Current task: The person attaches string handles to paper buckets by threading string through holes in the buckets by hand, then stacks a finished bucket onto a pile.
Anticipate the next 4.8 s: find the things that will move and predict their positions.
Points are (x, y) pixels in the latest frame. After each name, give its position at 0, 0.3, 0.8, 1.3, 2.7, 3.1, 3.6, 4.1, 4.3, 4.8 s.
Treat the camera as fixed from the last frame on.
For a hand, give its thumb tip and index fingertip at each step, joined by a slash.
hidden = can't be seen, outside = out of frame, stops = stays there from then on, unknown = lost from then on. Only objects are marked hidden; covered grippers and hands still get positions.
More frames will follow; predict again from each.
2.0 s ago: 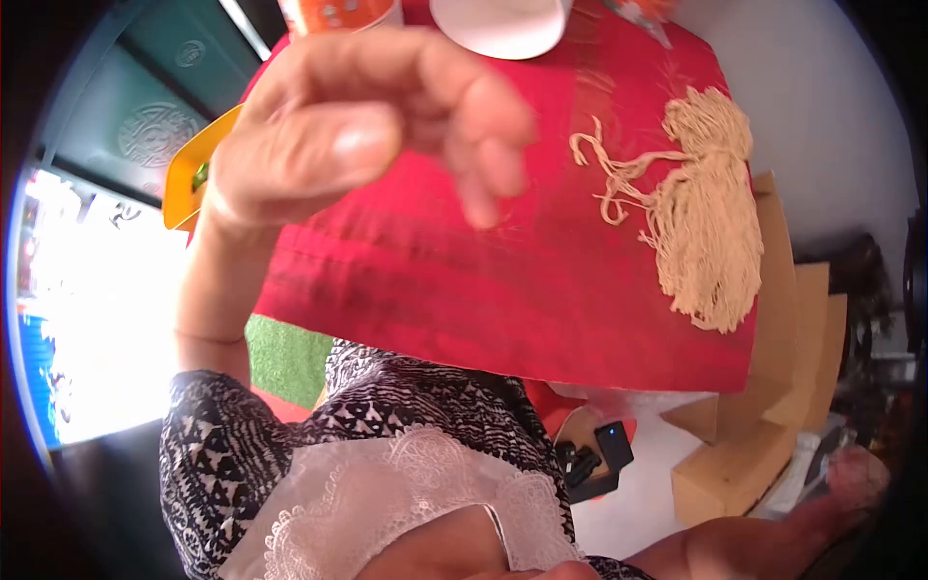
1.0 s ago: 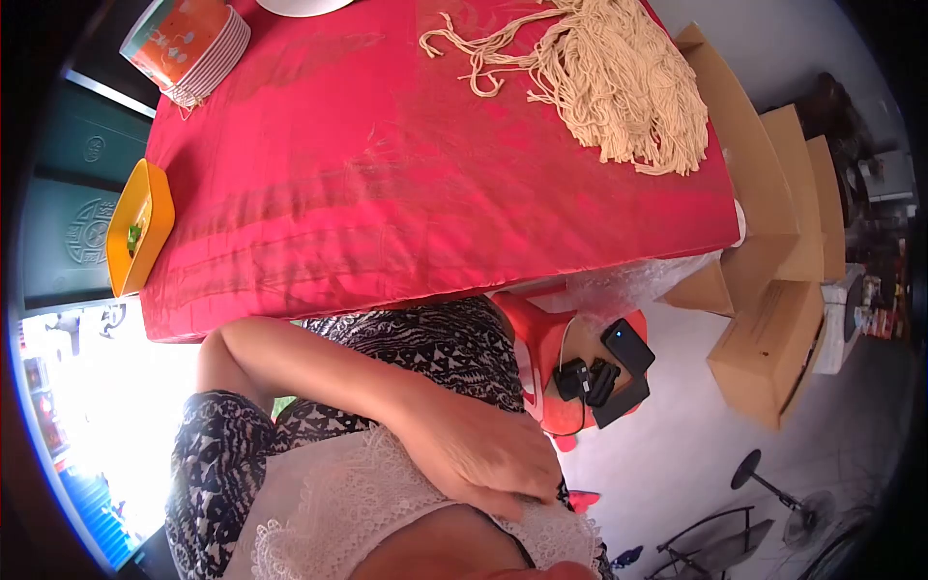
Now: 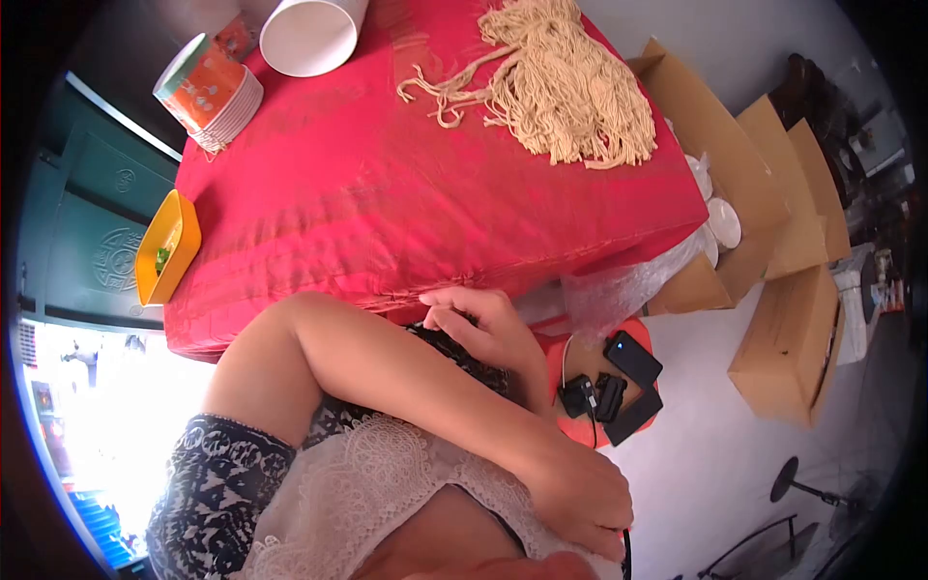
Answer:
orange printed paper bucket: (309, 36) (309, 36) (309, 36) (309, 36) (307, 78) (312, 101) (280, 89) (266, 84) stops
left hand: (613, 553)/(579, 523) (662, 569)/(615, 526) (313, 276)/(325, 244) (254, 135)/(260, 127) (232, 131)/(230, 130) (246, 127)/(249, 132) (240, 128)/(242, 136) (248, 132)/(245, 143) (258, 135)/(251, 145) (259, 136)/(250, 145)
right hand: (437, 313)/(427, 298) (334, 284)/(316, 281) (283, 235)/(282, 233) (332, 55)/(335, 54) (336, 16)/(343, 11) (364, 44)/(361, 32) (422, 48)/(422, 46) (461, 97)/(459, 94) (437, 87)/(429, 82) (435, 97)/(432, 91)

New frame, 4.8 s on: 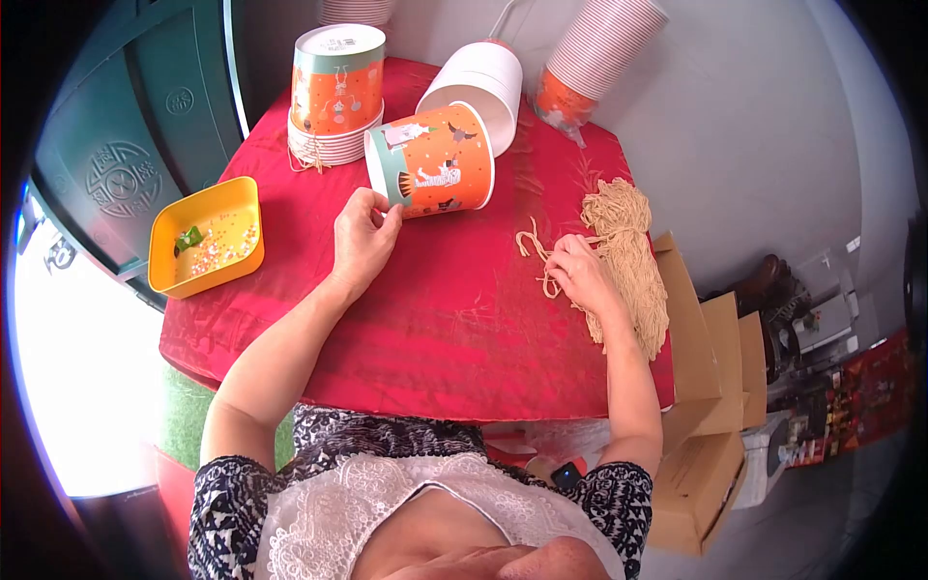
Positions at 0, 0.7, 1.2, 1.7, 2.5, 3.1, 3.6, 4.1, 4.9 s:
orange printed paper bucket: (431, 161) (433, 168) (425, 194) (399, 233) (400, 242) (400, 242) (400, 242) (394, 237) (397, 201)
single beige string: (554, 265) (521, 250) (534, 250) (489, 246) (496, 285) (472, 293) (462, 281) (456, 272) (527, 295)
left hand: (398, 209)/(384, 212) (416, 233)/(402, 235) (439, 295)/(419, 287) (407, 288)/(403, 275) (473, 289)/(468, 287) (422, 235)/(424, 241) (423, 242)/(429, 242) (436, 267)/(428, 268) (429, 257)/(419, 257)
right hand: (554, 271)/(556, 266) (493, 191)/(491, 184) (485, 172)/(480, 166) (503, 249)/(491, 220) (501, 290)/(495, 273) (479, 300)/(492, 312) (468, 288)/(481, 299) (455, 271)/(460, 283) (441, 244)/(441, 261)

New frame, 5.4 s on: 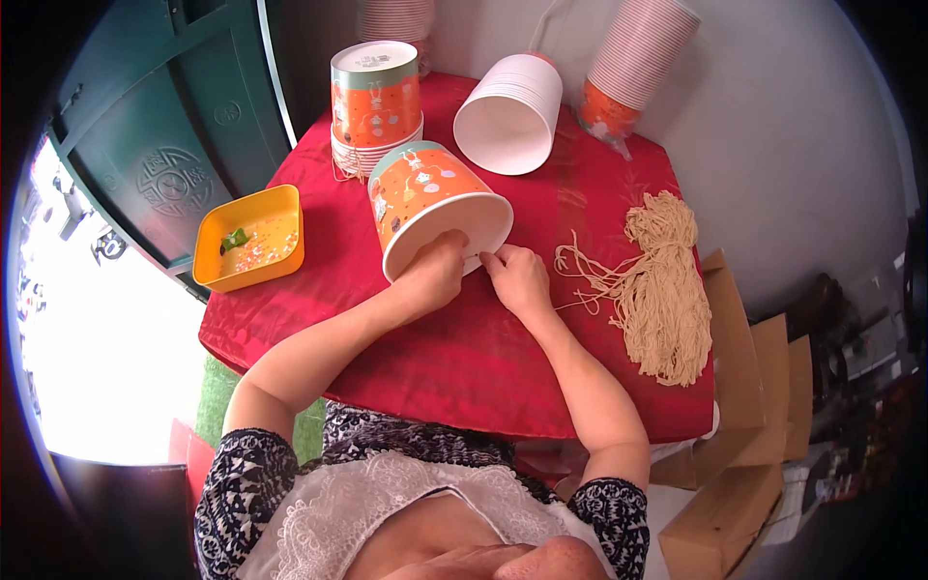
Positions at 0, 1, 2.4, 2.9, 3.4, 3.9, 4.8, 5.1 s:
single beige string: (563, 307) (557, 306) (526, 267) (525, 267) (522, 268) (523, 268) (542, 263) (544, 266)
left hand: (458, 259)/(459, 252) (471, 253)/(469, 261) (483, 267)/(478, 263) (481, 265)/(475, 261) (480, 262)/(472, 263) (470, 252)/(462, 259) (474, 265)/(465, 270) (475, 270)/(467, 273)
right hand: (484, 252)/(491, 261) (482, 253)/(490, 266) (653, 245)/(665, 210) (690, 549)/(699, 554) (656, 557)/(648, 566) (555, 239)/(544, 226) (489, 265)/(483, 247) (483, 270)/(480, 257)

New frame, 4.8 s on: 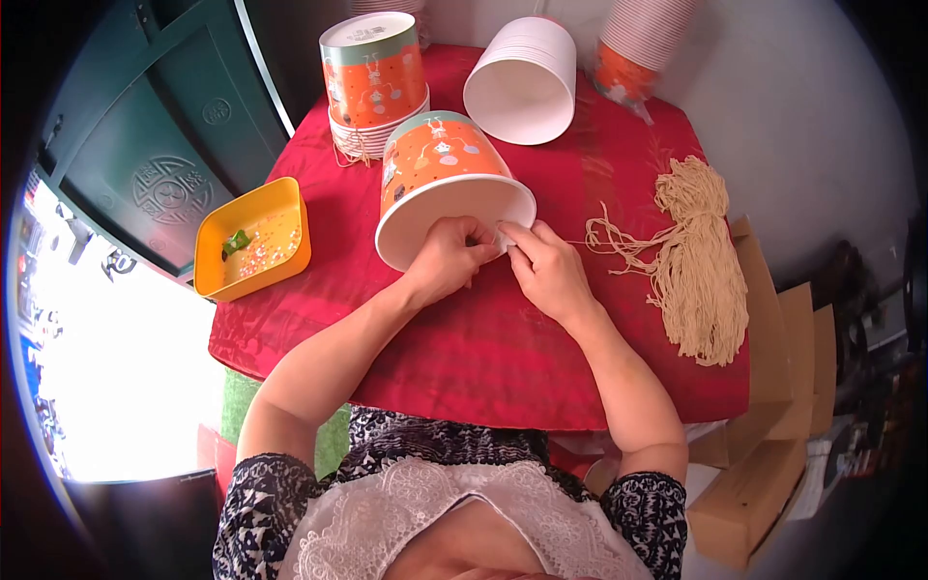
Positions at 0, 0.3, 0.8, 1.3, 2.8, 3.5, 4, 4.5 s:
single beige string: (574, 242) (576, 245) (575, 246) (574, 245) (476, 344) stops
right hand: (515, 247)/(506, 227) (508, 252)/(504, 239) (509, 248)/(511, 245) (511, 252)/(514, 255) (512, 243)/(510, 240) (512, 248)/(506, 238) (515, 247)/(504, 230) (509, 257)/(508, 250)

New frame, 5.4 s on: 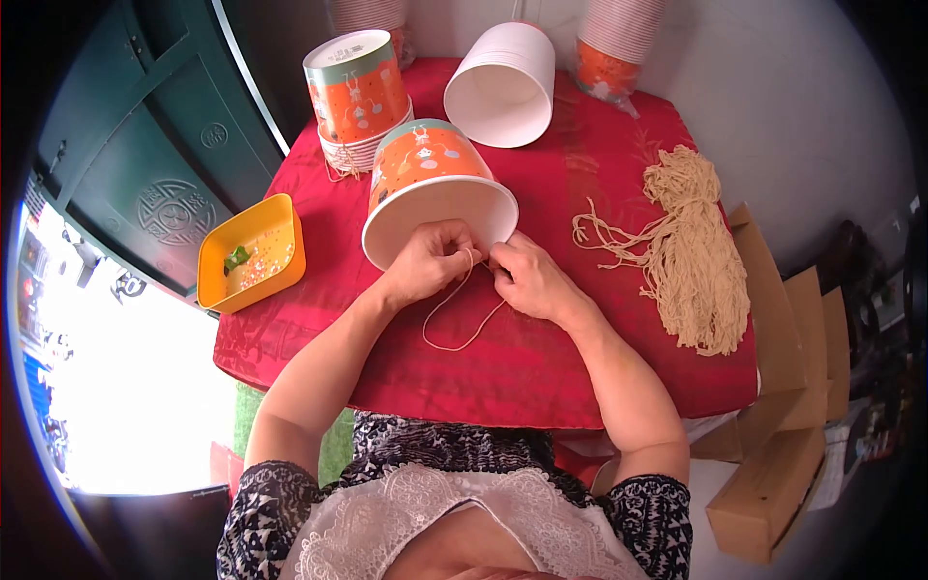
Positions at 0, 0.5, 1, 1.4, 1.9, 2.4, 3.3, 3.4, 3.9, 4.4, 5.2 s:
left hand: (474, 258)/(469, 261) (478, 259)/(476, 254) (478, 258)/(477, 252) (479, 255)/(478, 251) (485, 247)/(480, 248) (484, 242)/(480, 246) (467, 245)/(479, 248) (467, 241)/(473, 240) (469, 255)/(467, 254) stops
right hand: (503, 271)/(500, 266) (500, 262)/(497, 260) (496, 259)/(492, 256) (500, 257)/(505, 258) (503, 245)/(509, 239) (501, 250)/(501, 243) (491, 248)/(495, 248) (491, 248)/(495, 248) (489, 249)/(495, 248) stops

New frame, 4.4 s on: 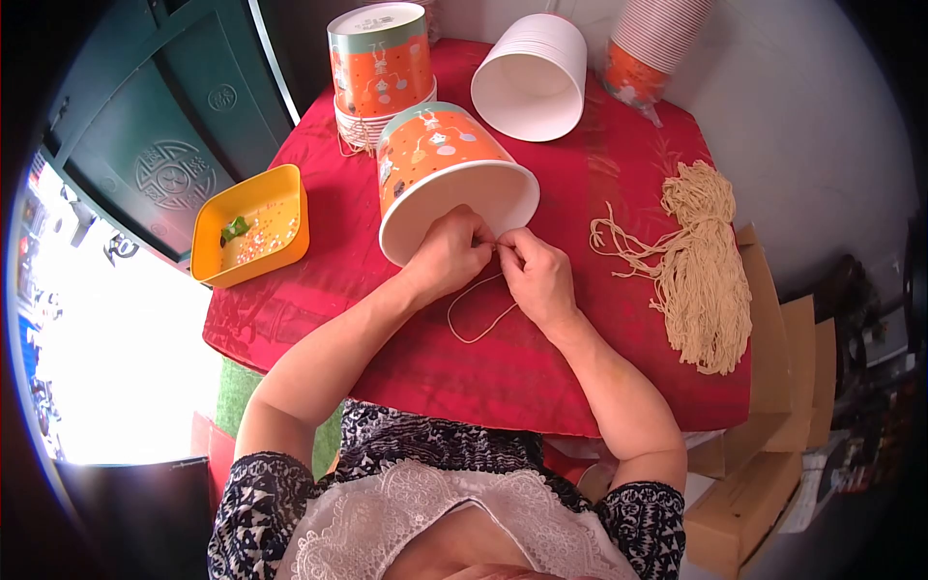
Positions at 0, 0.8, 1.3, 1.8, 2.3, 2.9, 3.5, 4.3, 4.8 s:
orange printed paper bucket: (452, 183) (452, 182) (456, 181) (458, 181) (453, 180) (450, 181) (456, 178) (466, 202) (482, 162)
single beige string: (465, 341) (466, 341) (466, 341) (466, 341) (466, 341) (467, 343) (468, 340) (487, 322) (509, 283)
left hand: (482, 249)/(483, 246) (485, 247)/(484, 245) (488, 241)/(486, 242) (487, 249)/(484, 248) (478, 239)/(475, 239) (482, 237)/(476, 230) (489, 245)/(485, 241) (451, 216)/(447, 136) (431, 184)/(437, 179)
right hand: (503, 246)/(509, 244) (501, 248)/(507, 247) (502, 246)/(504, 244) (502, 246)/(504, 246) (509, 258)/(510, 254) (508, 265)/(506, 261) (519, 226)/(524, 237) (568, 201)/(568, 194) (526, 224)/(526, 233)

